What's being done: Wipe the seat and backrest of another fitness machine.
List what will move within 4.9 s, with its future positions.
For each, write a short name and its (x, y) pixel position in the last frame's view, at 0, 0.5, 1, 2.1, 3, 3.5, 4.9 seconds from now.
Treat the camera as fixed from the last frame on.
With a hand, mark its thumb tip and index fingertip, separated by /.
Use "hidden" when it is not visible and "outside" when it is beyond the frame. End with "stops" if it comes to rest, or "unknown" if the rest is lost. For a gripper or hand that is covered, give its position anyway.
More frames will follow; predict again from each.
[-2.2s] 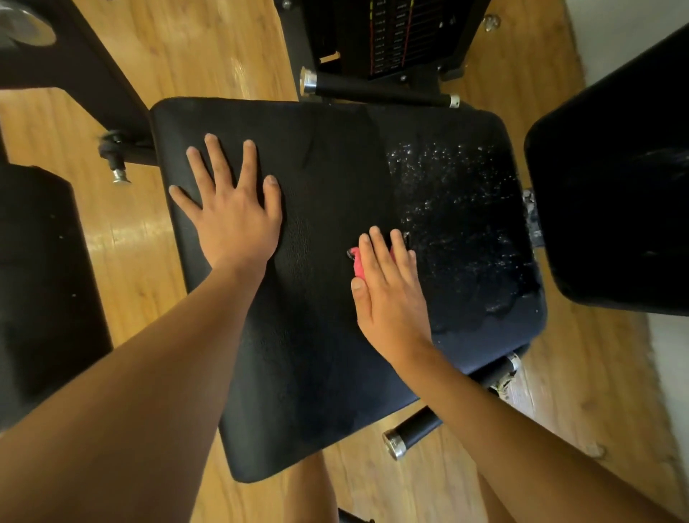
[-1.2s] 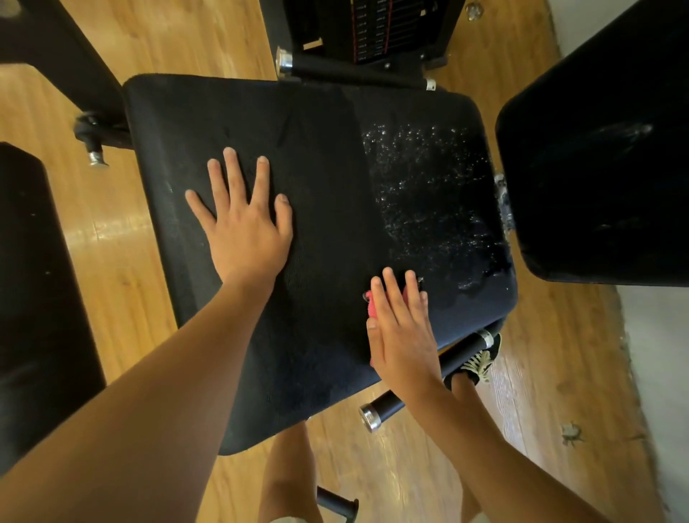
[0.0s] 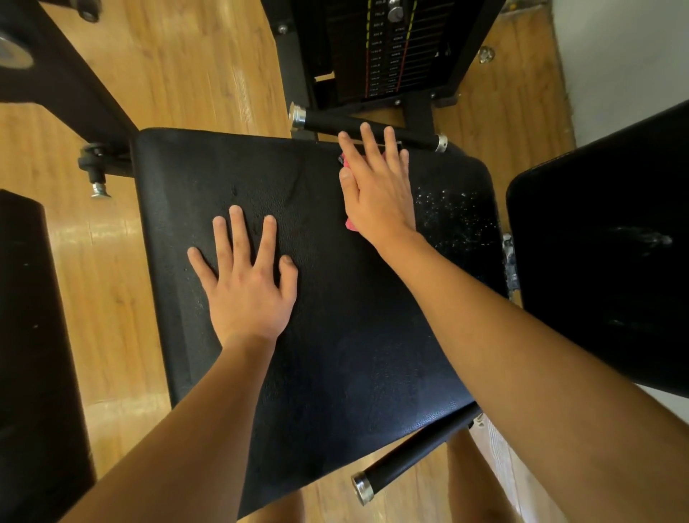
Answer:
pink cleaning cloth with black trim: (355, 189) (368, 183) (388, 266) (422, 356) (414, 185) (436, 185) (474, 365)
right hand: (349, 169)/(348, 134) (369, 168)/(375, 134) (390, 271)/(394, 234) (420, 359)/(421, 320) (409, 161)/(414, 130) (435, 185)/(439, 147) (478, 366)/(471, 339)

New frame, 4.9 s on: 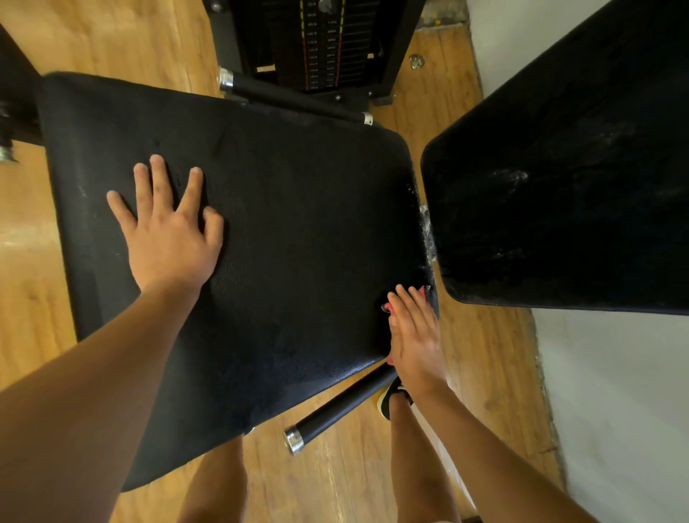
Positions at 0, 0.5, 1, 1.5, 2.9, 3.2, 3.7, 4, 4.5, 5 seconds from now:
pink cleaning cloth with black trim: (396, 315) (412, 286) (664, 213) hidden hidden hidden hidden hidden hidden hidden
left hand: (205, 205)/(188, 168) (211, 215)/(205, 185) (489, 205)/(485, 150) unknown
right hand: (398, 313)/(395, 293) (385, 304)/(398, 255) (604, 224)/(606, 154) unknown

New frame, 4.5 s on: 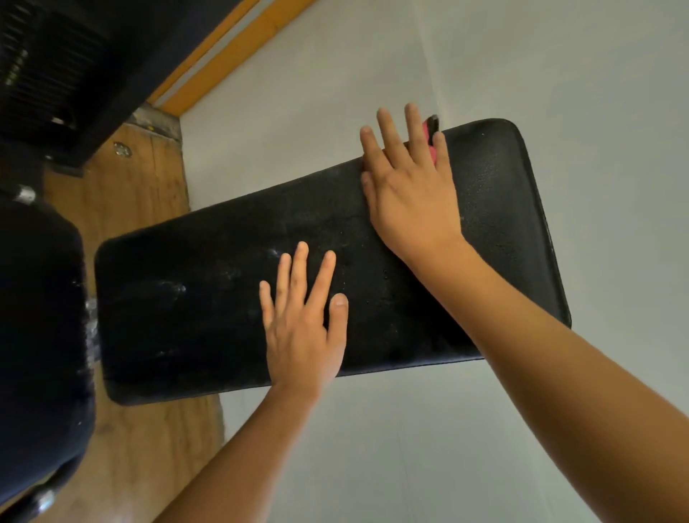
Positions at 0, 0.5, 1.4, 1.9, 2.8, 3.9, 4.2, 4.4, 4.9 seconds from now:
pink cleaning cloth with black trim: (428, 146) (436, 300) (402, 313) (350, 171) (276, 260) (296, 325) (272, 195) (259, 211) (250, 312)
left hand: (333, 293)/(324, 253) (296, 290)/(288, 254) (281, 295)/(273, 258) (283, 291)/(276, 254) (288, 266)/(285, 241) (309, 331)/(296, 293) (269, 183)/(261, 155) (263, 210)/(253, 176) (252, 312)/(241, 276)
right hand: (370, 173)/(374, 130) (384, 326)/(380, 279) (356, 345)/(348, 296) (299, 195)/(301, 154) (351, 268)/(351, 220) (345, 264)/(344, 213) stops

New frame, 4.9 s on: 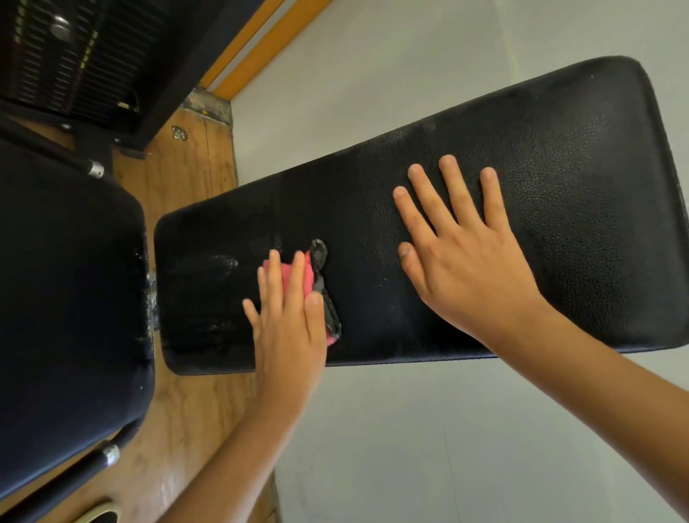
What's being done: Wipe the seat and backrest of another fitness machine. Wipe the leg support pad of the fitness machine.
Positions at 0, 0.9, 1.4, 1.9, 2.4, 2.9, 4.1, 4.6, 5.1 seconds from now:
pink cleaning cloth with black trim: (303, 289) (251, 267) (234, 216) (221, 310) (192, 248) (194, 305) outside hidden hidden
left hand: (305, 289)/(294, 251) (256, 277)/(248, 241) (233, 213)/(225, 186) (227, 326)/(216, 284) (192, 248)/(181, 223) (198, 316)/(183, 283) outside/(14, 214) unknown
right hand: (403, 240)/(408, 182) (310, 274)/(324, 211) (307, 276)/(322, 210) (304, 277)/(320, 210) (301, 275)/(317, 208) (302, 277)/(318, 208) (206, 279)/(224, 209) unknown

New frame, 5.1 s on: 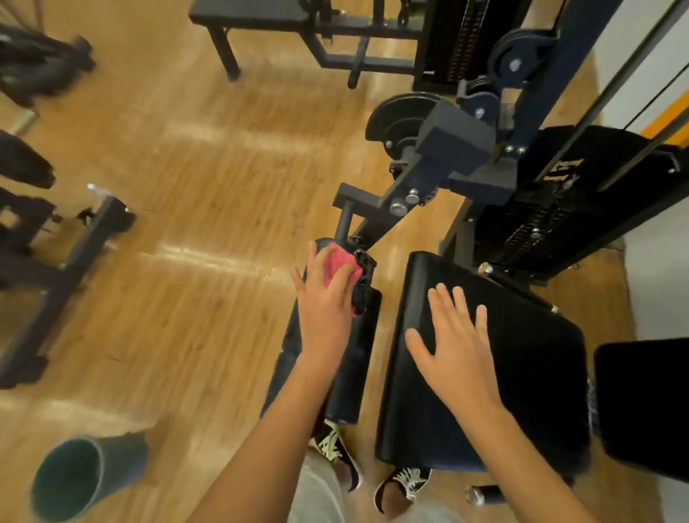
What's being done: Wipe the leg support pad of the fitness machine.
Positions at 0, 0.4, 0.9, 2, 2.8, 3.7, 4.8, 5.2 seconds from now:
pink cleaning cloth with black trim: (347, 272) (291, 227) (296, 202) (332, 238) (343, 263) (349, 266) (326, 335) (334, 318)
left hand: (352, 277)/(351, 271) (295, 230)/(299, 227) (292, 206)/(302, 201) (325, 238)/(330, 240) (340, 259)/(350, 266) (346, 259)/(354, 264) (319, 334)/(331, 342) (327, 321)/(337, 325)
right hand: (411, 324)/(434, 282) (343, 292)/(379, 261) (300, 299)/(344, 298) (280, 325)/(309, 343) (306, 331)/(327, 347) (308, 338)/(328, 355) (293, 371)/(313, 389) (295, 380)/(314, 399)

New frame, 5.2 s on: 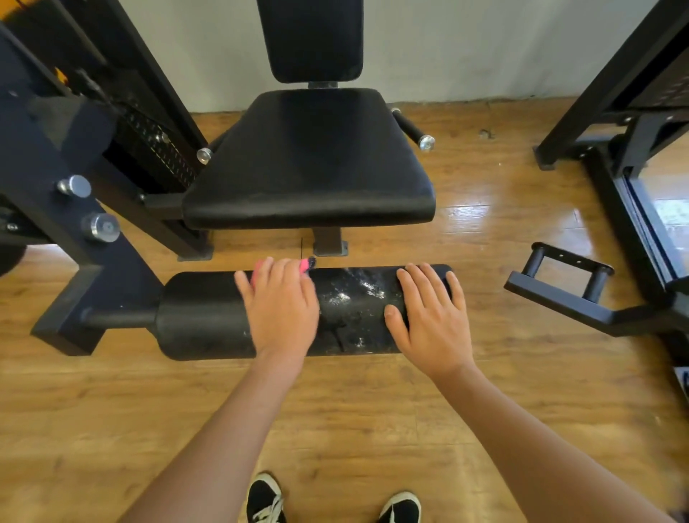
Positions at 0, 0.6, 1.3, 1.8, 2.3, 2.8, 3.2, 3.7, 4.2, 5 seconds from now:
pink cleaning cloth with black trim: (295, 270) (341, 294) (366, 275) (404, 300) (431, 309) (337, 314) (331, 326) (302, 330) (259, 322) (229, 334)
left hand: (302, 274)/(304, 268) (250, 283)/(255, 268) (243, 292)/(250, 275) (243, 291)/(251, 272) (201, 326)/(203, 293) (193, 325)/(196, 298) (173, 333)/(178, 304) (156, 345)/(172, 304) (152, 339)/(154, 303) (181, 335)/(187, 316)
right hand: (395, 301)/(408, 271) (344, 273)/(346, 251) (320, 287)/(325, 272) (367, 306)/(376, 279) (406, 310)/(416, 283) (308, 327)/(312, 299) (291, 329)/(306, 302) (267, 330)/(276, 304) (226, 329)/(234, 298) (219, 340)/(217, 316)

